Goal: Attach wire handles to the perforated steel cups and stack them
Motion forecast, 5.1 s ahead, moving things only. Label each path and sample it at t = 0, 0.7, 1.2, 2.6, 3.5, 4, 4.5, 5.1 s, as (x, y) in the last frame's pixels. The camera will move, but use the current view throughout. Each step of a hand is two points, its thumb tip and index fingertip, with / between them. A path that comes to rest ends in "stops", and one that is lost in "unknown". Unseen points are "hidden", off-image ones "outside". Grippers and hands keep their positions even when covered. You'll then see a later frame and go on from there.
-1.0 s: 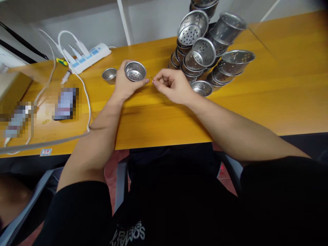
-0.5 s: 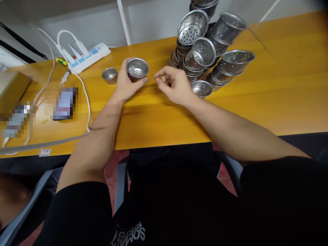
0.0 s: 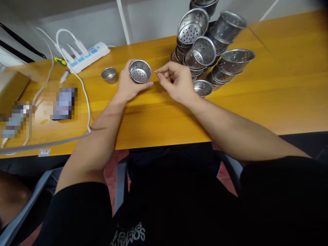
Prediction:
perforated steel cup: (140, 72) (142, 74) (143, 73) (149, 78) (153, 82) (148, 81) (148, 81) (144, 75)
thin wire handle: (156, 72) (156, 71) (156, 70) (157, 72) (159, 75) (154, 80) (152, 82) hidden
left hand: (155, 84)/(140, 65) (156, 89)/(143, 69) (155, 86)/(144, 67) (158, 93)/(150, 72) (161, 100)/(154, 74) (156, 100)/(153, 77) (156, 98)/(152, 77) (156, 89)/(146, 67)
right hand: (151, 74)/(153, 76) (151, 74)/(156, 75) (153, 73)/(156, 75) (150, 73)/(156, 75) (150, 75)/(155, 76) (149, 83)/(157, 80) (146, 85)/(157, 83) (147, 85)/(149, 80)

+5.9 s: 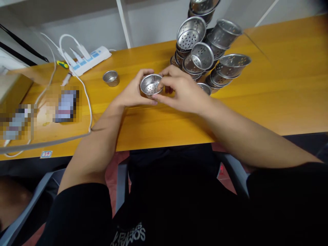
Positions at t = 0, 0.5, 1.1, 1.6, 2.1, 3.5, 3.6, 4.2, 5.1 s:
perforated steel cup: (152, 85) (215, 86) (204, 90) stops
perforated steel cup: (111, 79) (111, 79) (111, 79) hidden hidden (128, 73) (130, 73) (134, 77) (142, 79)
thin wire handle: hidden hidden hidden (134, 95) (134, 95) (147, 104) (146, 102) (152, 71) (150, 72)
left hand: (157, 107)/(153, 74) (156, 98)/(153, 83) (151, 92)/(150, 81) (129, 70)/(120, 69) unknown
right hand: (149, 101)/(156, 94) (206, 101)/(213, 97) (201, 100)/(205, 97) (202, 106)/(206, 109) (194, 107)/(195, 111) (153, 108)/(153, 102) (152, 106)/(153, 101) (145, 76)/(150, 77) (145, 75)/(149, 76)

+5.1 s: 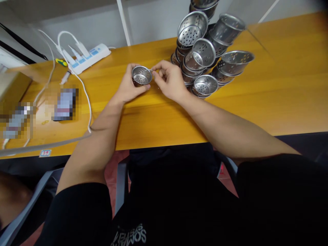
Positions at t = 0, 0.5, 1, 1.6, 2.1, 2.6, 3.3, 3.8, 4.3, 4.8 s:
perforated steel cup: (141, 77) (146, 79) (147, 80) (144, 80) (144, 80) (143, 79) (142, 75) (142, 74) (152, 86) (229, 76)
thin wire handle: (151, 70) (153, 73) (152, 75) (148, 79) (146, 80) (146, 81) hidden hidden hidden hidden
left hand: (151, 89)/(140, 70) (154, 98)/(147, 72) (155, 95)/(148, 75) (152, 95)/(147, 76) (152, 93)/(148, 74) (151, 96)/(147, 73) (150, 89)/(143, 68) (154, 86)/(143, 67) (153, 103)/(150, 76) (152, 97)/(150, 83)
right hand: (145, 72)/(149, 75) (146, 75)/(150, 75) (146, 72)/(149, 75) (141, 79)/(153, 78) (141, 81)/(152, 79) (139, 82)/(149, 80) (145, 88)/(141, 82) (144, 90)/(142, 81) (156, 97)/(158, 94) (224, 93)/(227, 88)

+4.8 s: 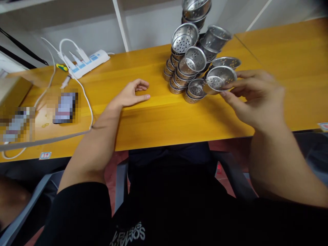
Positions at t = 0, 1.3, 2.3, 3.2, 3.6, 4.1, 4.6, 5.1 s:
perforated steel cup: (219, 80) (203, 85) (202, 78) (202, 75) (202, 74) (201, 69) stops
perforated steel cup: (193, 61) (193, 61) (193, 61) (193, 61) (193, 61) (193, 61) (186, 61) (188, 59)
nested perforated steel cups: (184, 74) (184, 74) (184, 74) (184, 74) (184, 74) (184, 74) (178, 73) (179, 70)
right hand: (217, 96)/(219, 91) (197, 108)/(196, 102) (191, 102)/(183, 89) (190, 100)/(183, 87) (189, 99)/(183, 86) (174, 105)/(167, 85) (172, 101)/(166, 81) (172, 99)/(167, 79)

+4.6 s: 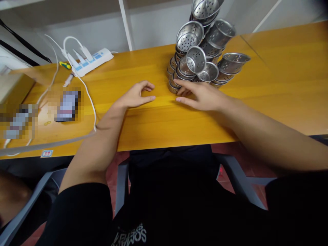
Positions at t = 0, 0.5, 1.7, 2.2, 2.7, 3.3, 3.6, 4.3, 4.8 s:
perforated steel cup: (193, 61) (194, 59) (195, 55) (196, 54) (196, 54) (174, 64) (152, 78) (153, 83) (156, 83)
nested perforated steel cups: (184, 73) (186, 70) (187, 66) (190, 63) stops
left hand: (154, 99)/(153, 89) (155, 100)/(153, 89) (156, 100)/(153, 89) (154, 100)/(153, 89) (154, 99)/(152, 90) (156, 100)/(152, 67) (161, 94)/(155, 68) (164, 95)/(158, 75) (165, 95)/(159, 78)
right hand: (176, 101)/(170, 81) (176, 100)/(170, 79) (176, 94)/(173, 76) (177, 94)/(173, 75) (191, 74)/(193, 63) (174, 83)/(169, 82) (153, 93)/(153, 94) (153, 97)/(157, 93) (152, 96)/(154, 90)

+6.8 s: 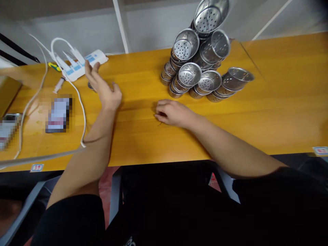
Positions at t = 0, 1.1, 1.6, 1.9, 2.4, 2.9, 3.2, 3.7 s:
nested perforated steel cups: (189, 77) (189, 77) (189, 74) (190, 70) (154, 95) stops
thin wire handle: (157, 118) hidden (172, 108) (172, 108) hidden hidden hidden hidden
left hand: (119, 82)/(98, 63) (137, 91)/(132, 80) (136, 90)/(134, 79) (139, 89)/(134, 79) (161, 109)/(156, 84) (162, 108)/(156, 87) (162, 109)/(155, 86) (158, 110)/(156, 86)
right hand: (157, 115)/(161, 117) (168, 95)/(164, 94) (176, 86)/(175, 86) (174, 87)/(176, 86) (153, 107)/(148, 104) (153, 108)/(151, 108) (152, 106)/(152, 101) (152, 106)/(157, 102)

